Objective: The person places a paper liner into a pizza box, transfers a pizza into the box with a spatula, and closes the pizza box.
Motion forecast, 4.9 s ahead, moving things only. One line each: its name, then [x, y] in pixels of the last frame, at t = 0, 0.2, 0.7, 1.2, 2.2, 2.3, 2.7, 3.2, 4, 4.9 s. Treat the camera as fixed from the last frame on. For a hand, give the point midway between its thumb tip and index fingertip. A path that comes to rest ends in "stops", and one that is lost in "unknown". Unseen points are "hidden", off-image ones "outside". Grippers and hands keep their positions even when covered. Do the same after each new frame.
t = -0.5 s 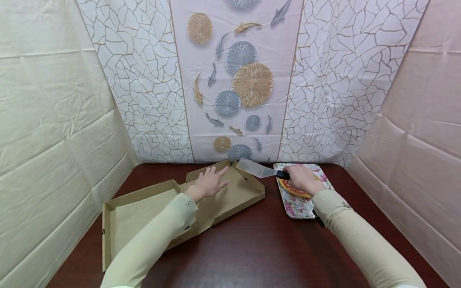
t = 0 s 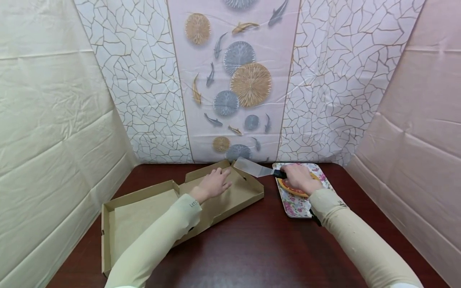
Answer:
metal spatula with black handle: [264, 170] [263, 170] [262, 170] [260, 169] [258, 168] [257, 168] [257, 167] [256, 166] [258, 167] [277, 164]
left hand: [236, 177] [236, 181] [243, 186] [248, 183] [263, 174] [263, 174] [261, 171] [260, 170] [261, 169] [248, 176]
right hand: [289, 178] [288, 177] [287, 176] [286, 176] [280, 177] [280, 177] [279, 177] [275, 177] [269, 178] [290, 174]

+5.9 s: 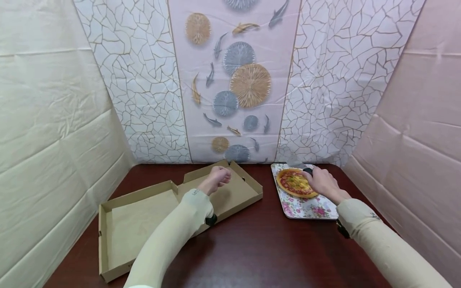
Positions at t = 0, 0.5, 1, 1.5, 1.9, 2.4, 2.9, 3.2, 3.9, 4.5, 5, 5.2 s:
metal spatula with black handle: [303, 167] [311, 169] [321, 172] [330, 174] [334, 177] [338, 180] [342, 181] [343, 183] [344, 186] [344, 190] stops
left hand: [235, 173] [233, 169] [232, 168] [229, 164] [228, 164] [228, 164] [228, 164] [228, 163] [226, 165] [219, 168] [217, 162] [217, 161]
right hand: [310, 175] [320, 179] [328, 182] [337, 185] [342, 188] [345, 189] [350, 190] [352, 192] [356, 194] [358, 196] [360, 199] [360, 200]

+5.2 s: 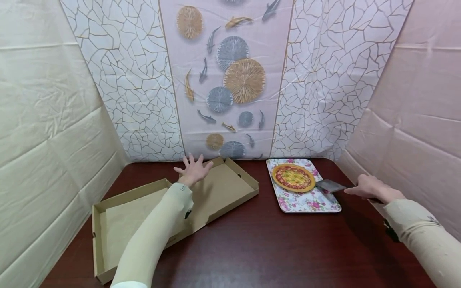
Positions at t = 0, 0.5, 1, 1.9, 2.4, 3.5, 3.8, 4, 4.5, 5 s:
metal spatula with black handle: [339, 188] [340, 189] [340, 192] [335, 195] [332, 194] [328, 194] [328, 193] [328, 193] [326, 193] [322, 191]
right hand: [354, 193] [356, 193] [356, 194] [353, 196] [349, 198] [344, 199] [343, 199] [342, 199] [340, 199] [336, 198]

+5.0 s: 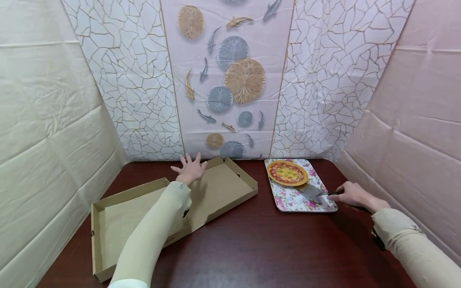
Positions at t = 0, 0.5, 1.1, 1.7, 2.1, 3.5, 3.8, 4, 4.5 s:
left hand: [208, 157] [215, 157] [265, 186] [281, 202] [282, 204] [282, 208] stops

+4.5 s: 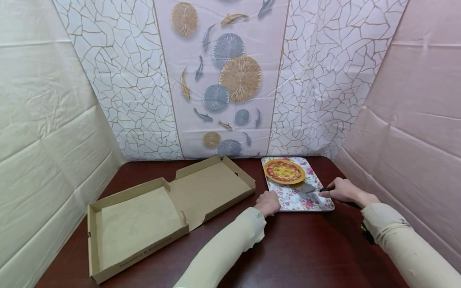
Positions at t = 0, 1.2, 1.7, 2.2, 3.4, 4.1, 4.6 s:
metal spatula with black handle: [315, 189] [309, 187] [307, 186] [305, 185] [303, 185] stops
right hand: [326, 193] [318, 192] [318, 189] [315, 190] [314, 192] stops

